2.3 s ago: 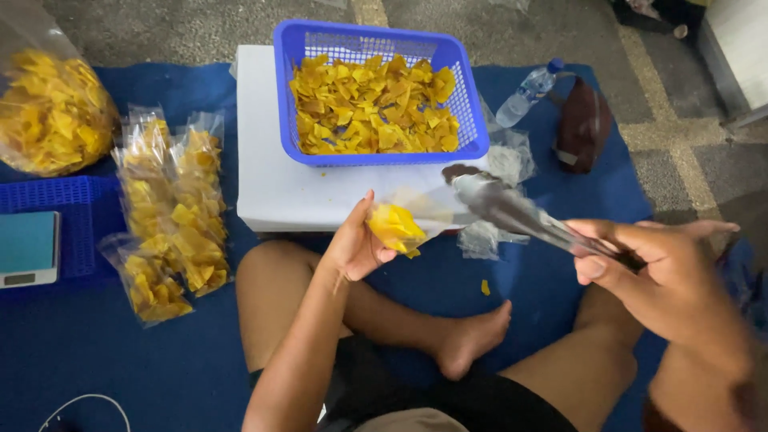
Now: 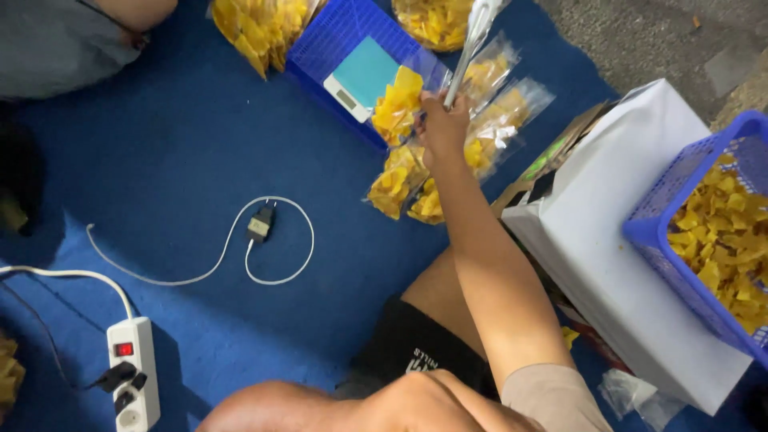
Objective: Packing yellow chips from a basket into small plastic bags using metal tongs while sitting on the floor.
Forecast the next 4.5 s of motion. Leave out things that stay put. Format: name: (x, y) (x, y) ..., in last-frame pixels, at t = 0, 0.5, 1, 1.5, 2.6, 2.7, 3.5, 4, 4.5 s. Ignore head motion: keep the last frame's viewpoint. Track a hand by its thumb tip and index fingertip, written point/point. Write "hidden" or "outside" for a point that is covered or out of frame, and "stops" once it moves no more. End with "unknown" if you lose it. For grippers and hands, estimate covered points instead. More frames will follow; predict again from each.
metal tongs: (469, 50) (438, 29) (412, 17) (426, 13) (279, 123) (274, 120) (409, 23) (449, 34) (538, 117)
small plastic bag of yellow chips: (400, 106) (373, 87) (357, 80) (359, 80) (363, 73) (363, 73) (369, 77) (393, 89) (446, 151)
left hand: outside (363, 318)/(364, 290) (362, 319)/(364, 293) (363, 319)/(365, 292) (366, 320)/(366, 293) (364, 319)/(365, 292) (365, 318)/(367, 291) (365, 259)/(366, 243) (333, 144)/(324, 109)
right hand: (430, 92)/(445, 96) (398, 78)/(409, 73) (385, 66)/(397, 64) (394, 63)/(409, 56) (315, 140)/(313, 121) (310, 138)/(308, 118) (391, 65)/(412, 68) (410, 88)/(423, 79) (472, 154)/(493, 160)

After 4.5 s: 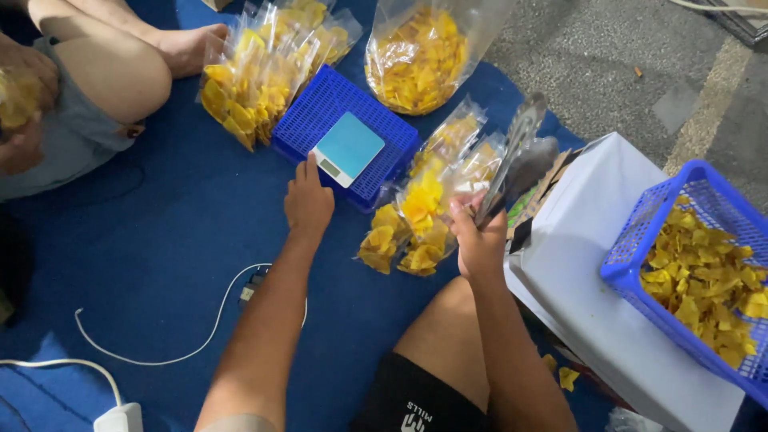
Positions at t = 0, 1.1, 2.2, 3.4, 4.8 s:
metal tongs: (514, 166) (507, 196) (490, 203) (410, 57) (470, 190)
small plastic bag of yellow chips: (430, 198) (427, 227) (417, 233) (346, 121) (347, 123)
left hand: (320, 191)/(310, 159) (346, 189)/(308, 148) (357, 178)/(315, 152) (361, 333)/(355, 306) (355, 334)/(347, 306)
right hand: (455, 201)/(475, 206) (452, 233)/(468, 231) (437, 238)/(457, 236) (381, 109)/(390, 105) (430, 209)/(440, 210)

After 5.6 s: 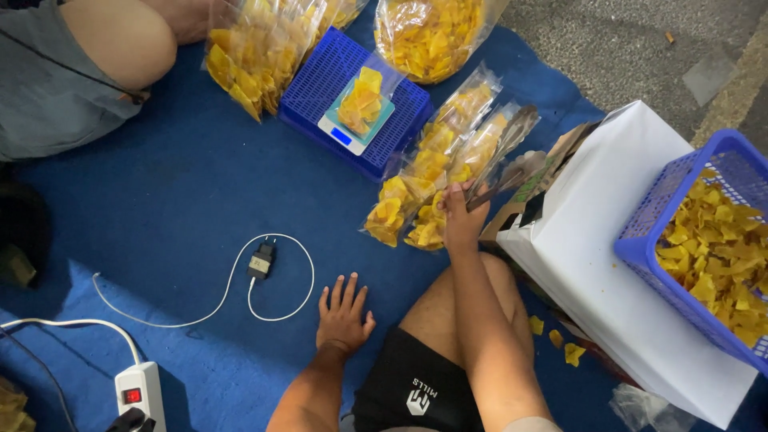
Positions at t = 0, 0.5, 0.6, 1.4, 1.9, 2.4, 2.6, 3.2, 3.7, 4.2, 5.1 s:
metal tongs: (499, 168) (483, 156) (471, 137) (407, 31) (505, 97) outside outside outside outside outside outside
small plastic bag of yellow chips: (364, 98) (364, 98) (364, 98) (366, 92) (430, 119) (652, 314) (698, 362) (711, 369) (743, 415) stops
left hand: (368, 313)/(364, 290) (371, 313)/(364, 286) (371, 313)/(364, 286) (373, 311)/(366, 285) (369, 311)/(363, 283) (414, 297)/(407, 294) (560, 352)/(550, 311) (671, 374)/(679, 346) (698, 420)/(708, 375) (687, 414)/(704, 379) (686, 413)/(710, 382)
right hand: (458, 183)/(463, 187) (439, 184)/(451, 182) (430, 173)/(441, 165) (393, 84)/(407, 83) (453, 139)/(469, 135) (682, 327)/(702, 328) (721, 372)/(741, 376) outside outside outside outside

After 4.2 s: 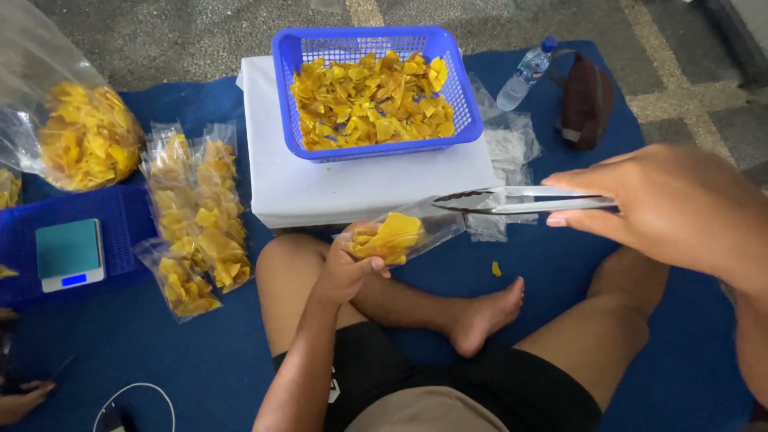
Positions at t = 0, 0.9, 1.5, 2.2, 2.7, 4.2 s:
metal tongs: (526, 200) (502, 220) (501, 219) (506, 216) (509, 135) (359, 182)
small plastic bag of yellow chips: (394, 238) (390, 235) (392, 235) (391, 235) (357, 235) (306, 266)
yellow chip: hidden hidden hidden (412, 237) (409, 133) hidden
left hand: (381, 263)/(382, 227) (382, 262)/(384, 227) (384, 258)/(381, 225) (383, 259)/(382, 227) (346, 257)/(360, 228) (327, 280)/(312, 242)
right hand: (571, 220)/(566, 187) (547, 235)/(537, 201) (545, 230)/(535, 205) (547, 227)/(540, 205) (556, 159)/(543, 133) (324, 242)/(341, 227)

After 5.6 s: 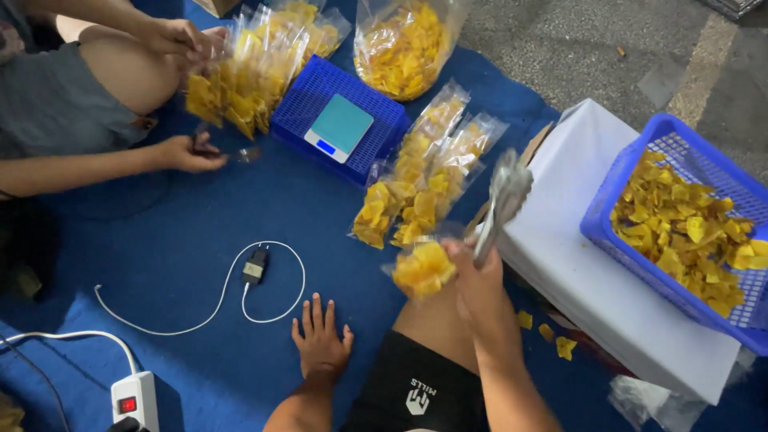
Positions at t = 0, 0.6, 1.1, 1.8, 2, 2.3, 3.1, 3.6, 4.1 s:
metal tongs: (500, 210) (402, 48) (381, 46) (428, 103) (453, 176) (461, 172) (456, 169) (429, 125) (380, 63)
small plastic bag of yellow chips: (425, 268) (354, 123) (342, 112) stops
right hand: (457, 250)/(462, 245) (377, 99)/(386, 97) (363, 91)/(377, 82) (399, 141)/(416, 126) (414, 202)/(425, 199) (422, 199)/(432, 195) (418, 200)/(428, 197) (394, 162)/(407, 165) (370, 104)/(383, 106)

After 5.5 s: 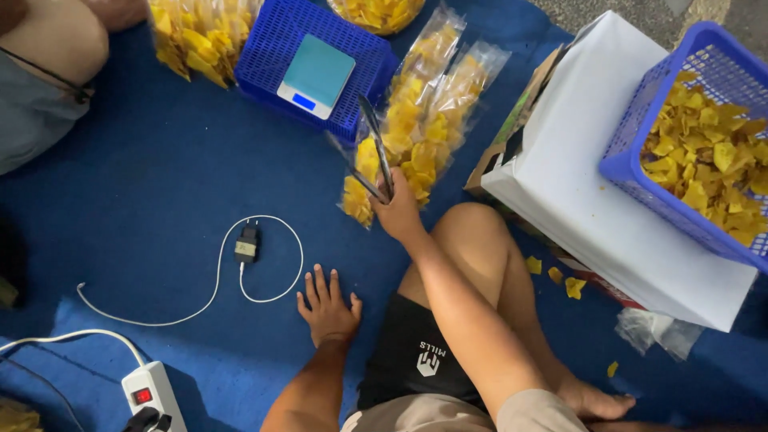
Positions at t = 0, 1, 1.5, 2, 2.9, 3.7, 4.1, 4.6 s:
metal tongs: (367, 156) (469, 184) outside (723, 286) (746, 320) outside outside (752, 313)
small plastic bag of yellow chips: (361, 190) (408, 186) stops
empty clear plastic bag: hidden hidden hidden hidden hidden (744, 346) (715, 294) (673, 278)
left hand: (352, 296)/(334, 272) (365, 295)/(345, 271) (365, 296)/(345, 278) (488, 262)/(491, 244) (550, 265)/(545, 245) (739, 306)/(735, 296) (718, 276)/(710, 267) (734, 337)/(725, 284)
right hand: (370, 195)/(380, 187) (441, 234)/(455, 223) outside (676, 292)/(690, 305) (705, 332)/(727, 342) outside (697, 346)/(708, 345) (669, 319)/(691, 325)

